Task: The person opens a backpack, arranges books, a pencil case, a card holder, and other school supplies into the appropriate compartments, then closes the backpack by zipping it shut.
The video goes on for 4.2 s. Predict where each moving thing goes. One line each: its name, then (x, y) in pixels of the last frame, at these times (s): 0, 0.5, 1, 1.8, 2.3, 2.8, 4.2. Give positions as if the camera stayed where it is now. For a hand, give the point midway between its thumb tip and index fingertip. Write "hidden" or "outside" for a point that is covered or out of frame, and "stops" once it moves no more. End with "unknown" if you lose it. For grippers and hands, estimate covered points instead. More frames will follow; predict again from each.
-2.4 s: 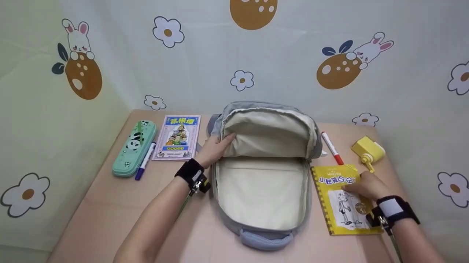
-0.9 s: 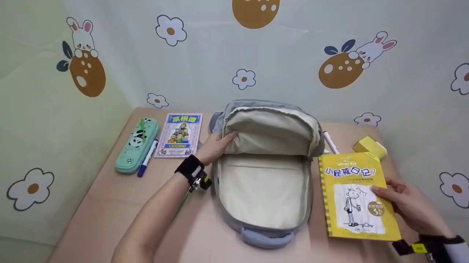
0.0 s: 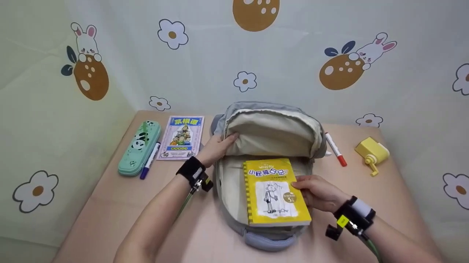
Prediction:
yellow book: (275, 191) (265, 171) (262, 165) stops
left hand: (235, 134) (237, 136) (236, 136) (235, 138) (236, 137) (236, 136) (214, 130)
right hand: (286, 185) (276, 165) (276, 156) (289, 158) (329, 168) (308, 153) (301, 143)

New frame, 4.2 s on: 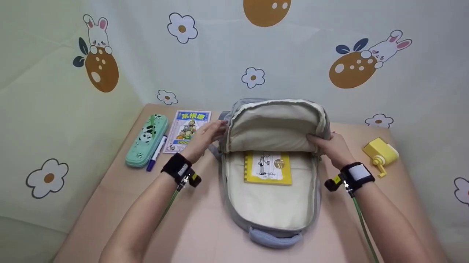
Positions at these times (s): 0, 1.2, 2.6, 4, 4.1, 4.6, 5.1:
pink illustrated book: (188, 129) (194, 134) (198, 132) (257, 156) (266, 171) (263, 187) (264, 168)
left hand: (221, 125) (192, 148) (177, 139) (229, 155) (237, 167) (243, 186) (244, 171)

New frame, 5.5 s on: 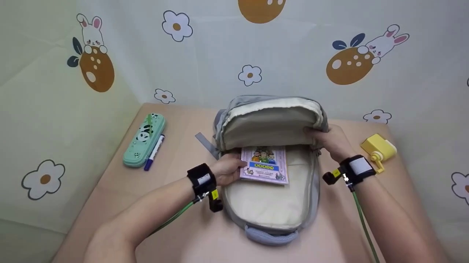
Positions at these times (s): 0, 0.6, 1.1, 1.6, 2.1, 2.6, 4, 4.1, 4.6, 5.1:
left hand: (246, 162) (238, 160) (215, 152) (224, 150) (222, 153) (221, 163) (223, 177) (224, 179) (226, 180) (210, 155)
right hand: (305, 134) (305, 136) (305, 136) (306, 140) (314, 151) (312, 164) (314, 177) (315, 178) (308, 184) (294, 166)

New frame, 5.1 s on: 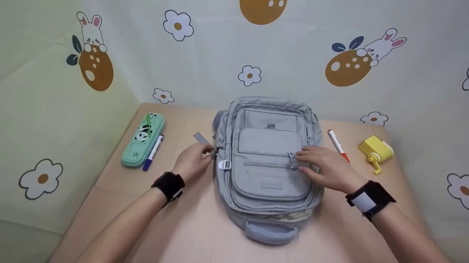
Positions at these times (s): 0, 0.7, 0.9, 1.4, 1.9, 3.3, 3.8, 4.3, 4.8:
left hand: (209, 155) (211, 159) (210, 159) (213, 159) (212, 166) (209, 171) (207, 173) (210, 188) (210, 188)
right hand: (294, 167) (237, 156) (229, 157) (224, 160) (225, 161) (213, 167) (220, 168) (221, 169) (223, 173)

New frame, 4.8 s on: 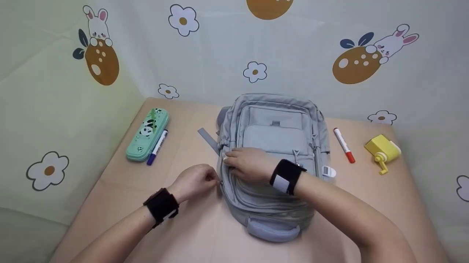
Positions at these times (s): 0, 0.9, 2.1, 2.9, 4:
left hand: (213, 184) (212, 186) (218, 203) (218, 205) (240, 222)
right hand: (226, 169) (247, 209) (280, 218) (289, 224) (311, 213)

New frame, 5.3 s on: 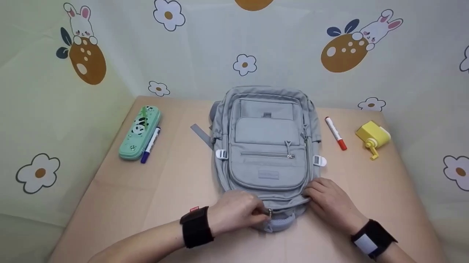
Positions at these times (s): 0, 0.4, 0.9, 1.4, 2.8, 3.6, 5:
left hand: (262, 219) (235, 204) (234, 203) (234, 204) (272, 211) (279, 212) (301, 187)
right hand: (303, 199) (304, 201) (268, 226) (270, 215) (298, 213) (313, 202) (315, 184)

